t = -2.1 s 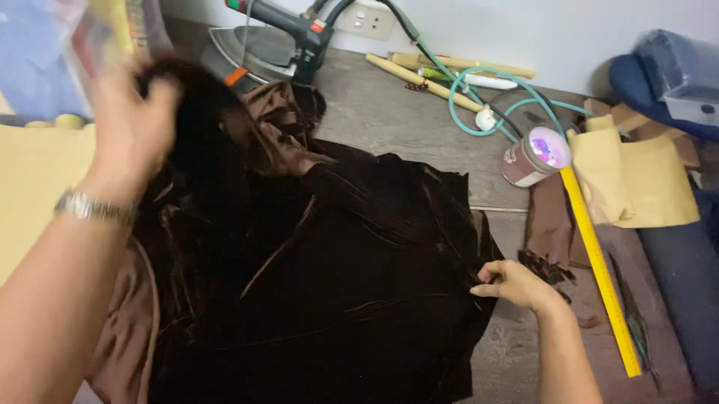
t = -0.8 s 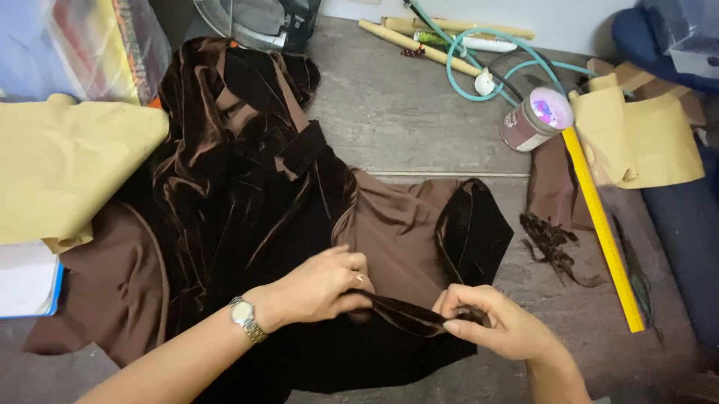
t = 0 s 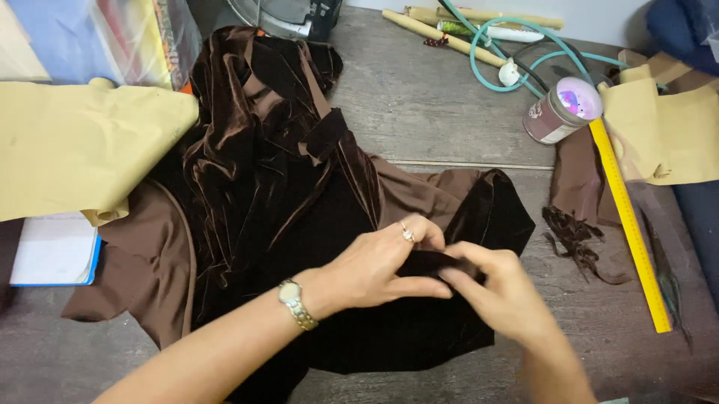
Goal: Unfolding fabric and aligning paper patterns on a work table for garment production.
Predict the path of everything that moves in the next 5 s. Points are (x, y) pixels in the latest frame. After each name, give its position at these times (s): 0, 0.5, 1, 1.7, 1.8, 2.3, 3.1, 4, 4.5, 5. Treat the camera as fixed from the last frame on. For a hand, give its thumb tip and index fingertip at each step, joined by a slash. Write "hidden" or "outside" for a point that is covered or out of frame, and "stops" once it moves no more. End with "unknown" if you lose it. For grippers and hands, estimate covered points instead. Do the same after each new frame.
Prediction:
dark brown velvet fabric: (309, 230) (329, 255) (337, 241) (338, 214) stops
left hand: (445, 291)/(429, 255) (374, 233)/(367, 219) (293, 224)/(295, 203) (282, 192)/(295, 168) (282, 218)/(292, 196) (277, 218)/(281, 205) (276, 219)/(281, 208) (276, 219)/(281, 208) (278, 219)/(279, 212) (279, 219)/(280, 214)
right hand: (442, 275)/(434, 265) (466, 268)/(479, 206) (509, 259)/(489, 250) (481, 191)/(479, 170) (469, 205)/(468, 187) (475, 218)/(471, 196) stops

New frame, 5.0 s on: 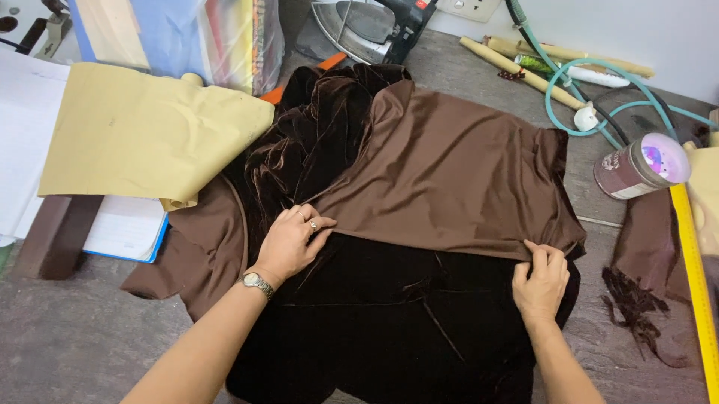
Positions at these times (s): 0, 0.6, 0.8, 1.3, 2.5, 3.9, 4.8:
dark brown velvet fabric: (382, 238) (381, 239) (381, 239) (382, 237) (383, 238) (386, 236) (380, 202)
flat tan paper pattern piece: (148, 132) (148, 132) (148, 132) (148, 132) (148, 132) (149, 132) (333, 243)
left hand: (330, 232)/(331, 226) (330, 232)/(331, 226) (330, 232)/(331, 226) (330, 232)/(331, 226) (330, 231)/(331, 226) (170, 195)/(151, 205) (357, 319)/(360, 320)
right hand: (528, 264)/(527, 246) (529, 264)/(527, 247) (528, 264)/(526, 246) (528, 265)/(526, 247) (529, 265)/(526, 247) (529, 263)/(528, 241) (418, 266)/(389, 252)

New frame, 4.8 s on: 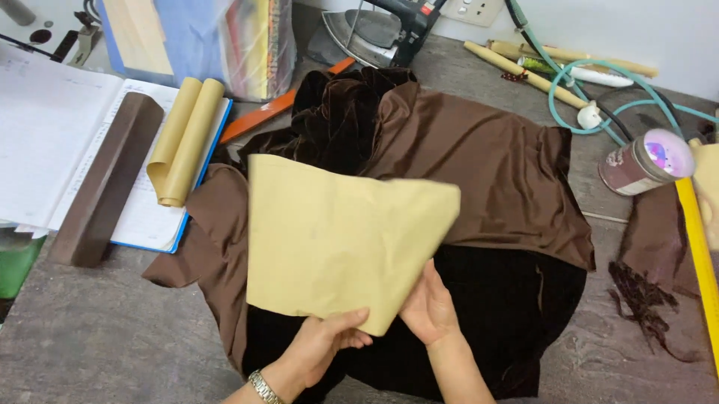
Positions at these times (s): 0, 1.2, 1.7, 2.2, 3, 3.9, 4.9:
flat tan paper pattern piece: (343, 241) (420, 288) (426, 290) (426, 293) (422, 294) (413, 293) (413, 293)
rolled tan paper pattern: (185, 140) (185, 140) (185, 140) (185, 140) (194, 129) (422, 263) (492, 83)
left hand: (366, 311)/(369, 314) (304, 288)/(303, 266) (307, 294)/(309, 273) (218, 186)/(198, 166) (197, 173)/(160, 142) (348, 270)/(375, 237) (304, 268)/(307, 243)
right hand: (425, 261)/(397, 249) (529, 327)/(529, 318) (529, 324)/(530, 318) (528, 323)/(527, 318) (528, 323)/(527, 320) (478, 285)/(487, 238) (520, 137)/(531, 131)

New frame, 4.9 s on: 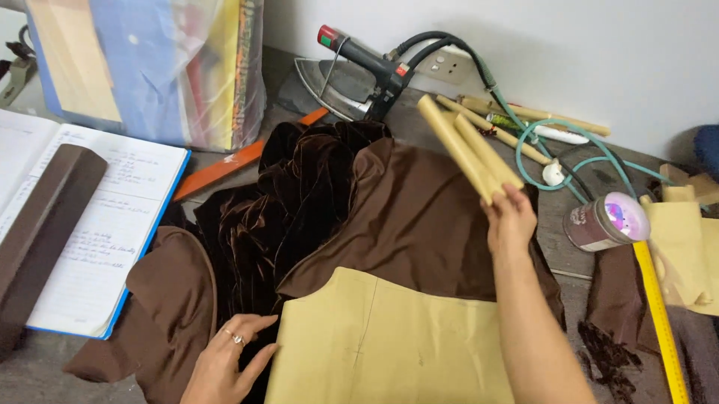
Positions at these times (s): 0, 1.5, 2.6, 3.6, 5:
dark brown velvet fabric: (348, 247) (350, 256) (360, 253) (363, 354) (351, 361)
flat tan paper pattern piece: (388, 348) (388, 348) (388, 348) (335, 284) (339, 290)
rolled tan paper pattern: (472, 151) (530, 221) stops
left hand: (271, 346)/(274, 315) (278, 339)/(270, 333) (266, 303)/(258, 291) (281, 293)/(263, 286) (281, 299)/(262, 290)
right hand: (495, 194)/(505, 188) outside (575, 400)/outside (577, 400)/outside (572, 398)/outside

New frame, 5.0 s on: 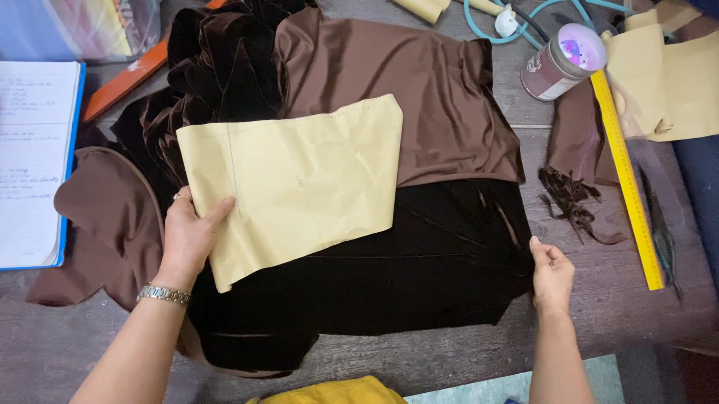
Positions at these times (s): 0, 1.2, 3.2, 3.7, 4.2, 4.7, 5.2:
dark brown velvet fabric: (326, 252) (324, 254) (318, 199) (329, 196) (331, 181) (327, 178) (315, 180)
flat tan paper pattern piece: (292, 185) (292, 185) (16, 104) (80, 86) stops
left hand: (225, 197)/(206, 194) (228, 198)/(209, 195) (72, 273)/(60, 160) (254, 166)/(246, 162) (262, 158)/(259, 135) (203, 140)/(189, 113) (198, 347)/(224, 273)
right hand: (536, 241)/(533, 248) (536, 240)/(534, 249) (521, 212)/(528, 206) (494, 159)/(490, 155) (519, 140)/(522, 137) (540, 127)/(548, 128) (527, 230)/(539, 237)

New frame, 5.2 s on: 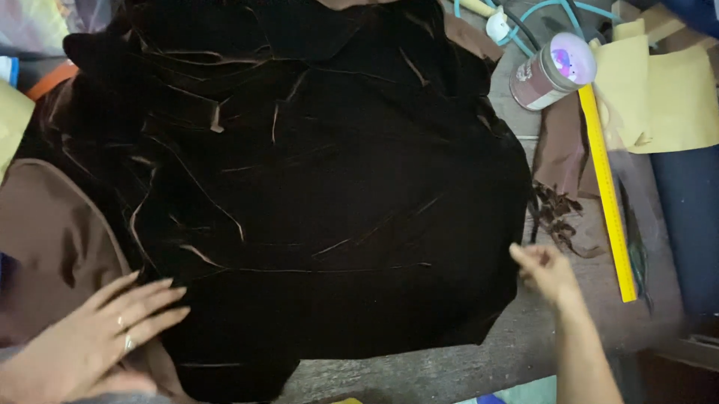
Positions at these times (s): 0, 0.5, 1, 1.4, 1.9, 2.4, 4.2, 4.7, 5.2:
dark brown velvet fabric: (292, 196) (291, 179) (270, 179) (272, 177) (287, 185) (324, 209) (309, 200) (298, 219) (305, 194)
bunch of dark velvet scraps: (558, 215) (558, 215) (565, 223) (576, 231) (584, 230) (584, 230) (584, 230) (584, 230) hidden
left hand: (158, 391)/(187, 308) (143, 326)/(153, 313) (152, 397)/(158, 337) (152, 355)/(166, 328) (193, 375)/(184, 319) outside/(82, 342) unknown
right hand: (513, 248)/(523, 253) (520, 265)/(526, 255) (589, 239)/(591, 236) (537, 219)/(529, 198) (464, 306)/(468, 286) (571, 289)/(580, 270) (541, 272)/(534, 273) (473, 162)/(501, 166) (541, 147)/(549, 142)

